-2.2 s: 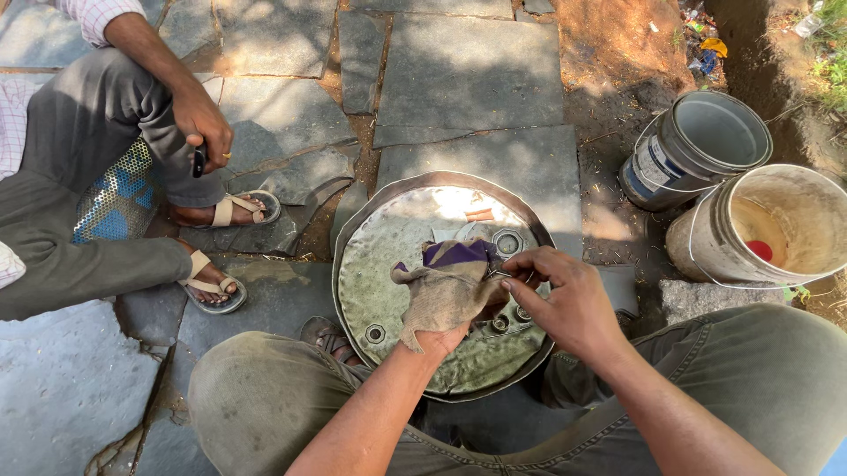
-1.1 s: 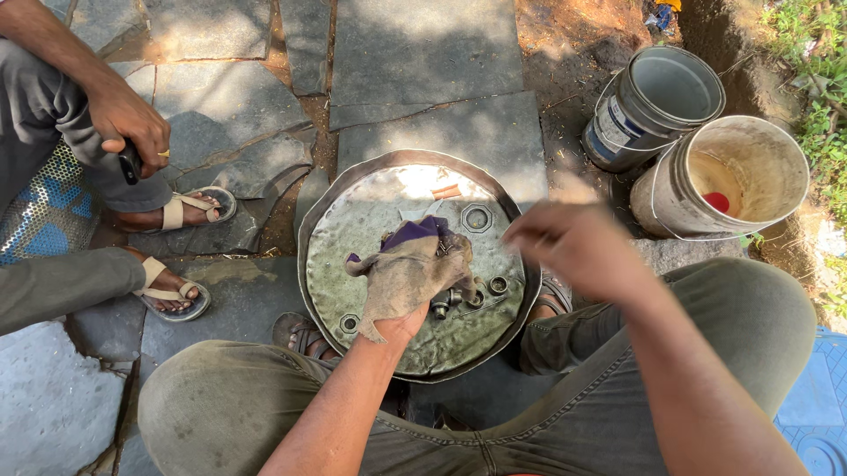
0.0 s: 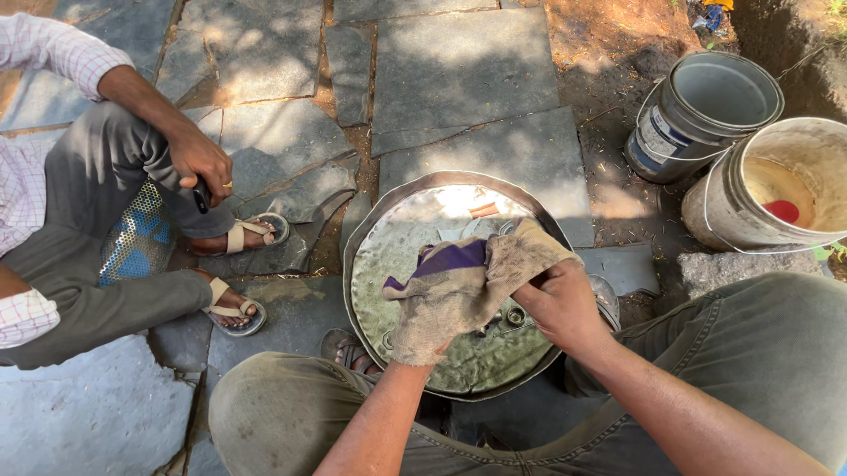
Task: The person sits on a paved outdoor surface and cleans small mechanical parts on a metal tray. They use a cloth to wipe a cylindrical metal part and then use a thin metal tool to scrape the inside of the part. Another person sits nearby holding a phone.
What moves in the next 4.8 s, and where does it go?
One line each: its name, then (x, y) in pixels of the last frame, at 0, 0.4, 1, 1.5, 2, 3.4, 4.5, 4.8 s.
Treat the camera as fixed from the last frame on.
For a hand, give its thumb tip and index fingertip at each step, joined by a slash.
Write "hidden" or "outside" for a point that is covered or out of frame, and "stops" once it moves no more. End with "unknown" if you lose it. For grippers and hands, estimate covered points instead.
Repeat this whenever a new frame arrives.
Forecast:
bunch of small steel needle pins: hidden hidden hidden hidden hidden (470, 246) (505, 270) (503, 267)
left hand: (453, 265)/(463, 251) (453, 262)/(467, 247) (442, 273)/(459, 259) (446, 280)/(458, 265) (458, 280)/(464, 268) (424, 269)/(455, 253) (455, 278)/(489, 265) (454, 276)/(488, 263)
right hand: (508, 280)/(501, 266) (501, 282)/(491, 265) (508, 274)/(501, 250) (501, 291)/(494, 274) (509, 278)/(499, 258) (498, 294)/(493, 277) (521, 277)/(522, 263) (528, 264)/(532, 252)

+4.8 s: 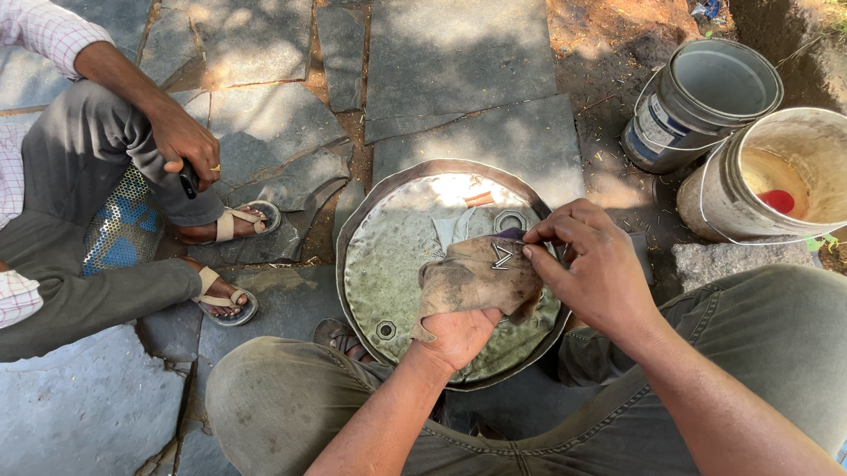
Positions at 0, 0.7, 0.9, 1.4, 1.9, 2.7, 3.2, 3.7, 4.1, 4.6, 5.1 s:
beige and purple cloth rag: (476, 279) (480, 286) (478, 287) (479, 288) (493, 282) (472, 279) stops
bunch of small steel needle pins: (503, 255) (510, 272) (510, 273) (514, 270) (518, 267) (503, 257) (503, 256) (494, 251) (496, 252) stops
left hand: (453, 264)/(488, 252) (466, 269)/(500, 258) (467, 271)/(500, 261) (463, 270)/(499, 260) (458, 270)/(488, 264) (455, 266)/(483, 260) (452, 263)/(480, 256) (441, 261)/(469, 246) (440, 260)/(471, 246) (446, 260)/(479, 246) (447, 264)/(482, 251)
right hand: (530, 251)/(534, 239) (515, 271)/(509, 245) (513, 274)/(515, 247) (515, 279)/(519, 261) (639, 164)/(645, 135) (511, 281)/(517, 255) (519, 282)/(522, 270) (663, 166)/(669, 144) (627, 182)/(631, 171) (523, 266)/(523, 249) (525, 260)/(525, 243)

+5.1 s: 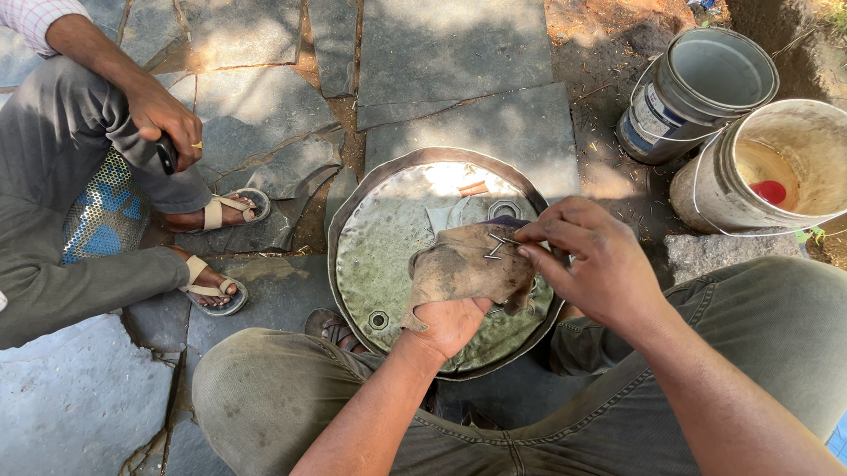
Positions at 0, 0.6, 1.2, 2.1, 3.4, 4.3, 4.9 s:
thin steel needle pin: hidden hidden hidden hidden hidden (546, 239) (566, 239)
right hand: (524, 251)/(524, 234) (535, 247)/(533, 232) (533, 250)/(532, 238) (657, 165)/(658, 145) (509, 269)/(509, 253) (552, 240)/(544, 233) (577, 240)/(571, 236)

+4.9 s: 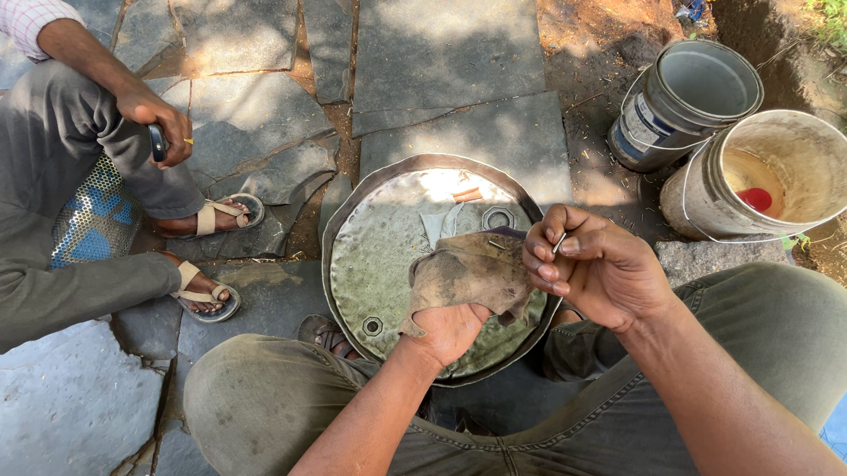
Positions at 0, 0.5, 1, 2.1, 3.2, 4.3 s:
beige and purple cloth rag: (468, 276) (467, 276) (470, 275) (462, 284) (322, 227) (324, 217)
left hand: (444, 257)/(478, 248) (445, 260)/(476, 248) (439, 260)/(469, 248) (459, 272)/(478, 260) (333, 187)/(337, 196) (316, 182)/(325, 183)
right hand: (569, 245)/(563, 241) (570, 244)/(561, 245) (591, 215)/(591, 213) (520, 261)/(527, 252) (543, 251)/(535, 247) (753, 124)/(740, 119)

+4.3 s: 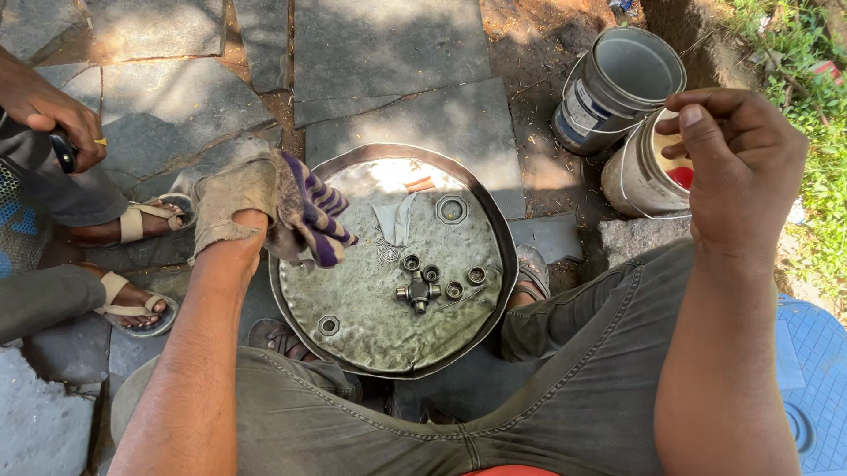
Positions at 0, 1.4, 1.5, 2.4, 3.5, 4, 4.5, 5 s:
beige and purple cloth rag: (271, 205) (310, 251) (318, 271) (327, 240) (330, 229) (328, 250) (312, 259) (312, 259)
cylindrical steel bearing cup: (430, 274) (430, 274) (430, 274) (430, 274) (436, 244) (424, 220) (400, 230) (428, 240)
left hand: (260, 168)/(270, 169) (311, 218)/(295, 207) (304, 244)/(305, 238) (307, 241)/(322, 231) (310, 233)/(324, 225) (314, 244)/(320, 244) (368, 212)/(397, 222) (416, 220)/(427, 233)
right hand: (689, 109)/(678, 104) (489, 209)/(489, 191) (489, 210)/(491, 194) (481, 252)/(473, 240) (447, 241)/(428, 233) (419, 233)/(417, 208) (401, 250)/(395, 201) (438, 266)/(449, 248)

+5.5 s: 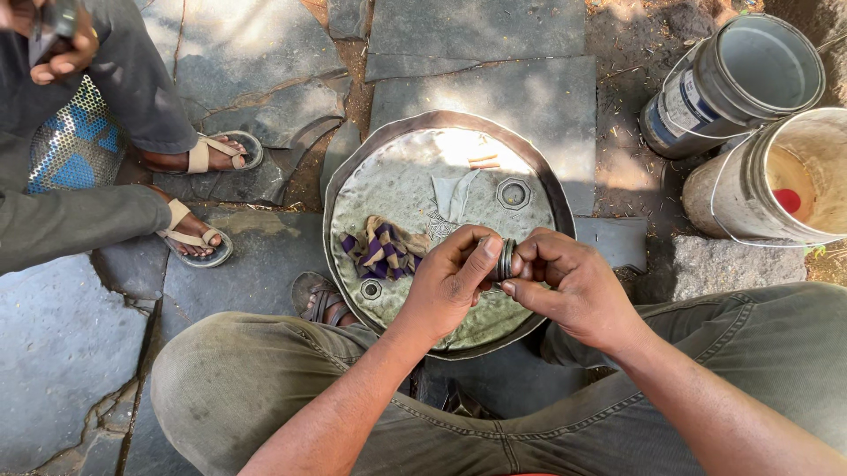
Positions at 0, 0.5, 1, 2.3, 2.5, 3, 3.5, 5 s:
left hand: (489, 244)/(501, 252) (491, 245)/(497, 246) (484, 244)/(491, 238) (509, 278)/(499, 234) (508, 280)/(499, 237) (494, 260)/(494, 232) (490, 250)/(500, 248) (454, 251)/(460, 230)
right hand: (510, 290)/(522, 279) (510, 288)/(517, 270) (512, 281)/(517, 269) (525, 285)/(532, 265) (525, 288)/(531, 268) (513, 285)/(519, 262) (515, 288)/(522, 276) (493, 282)/(498, 225)

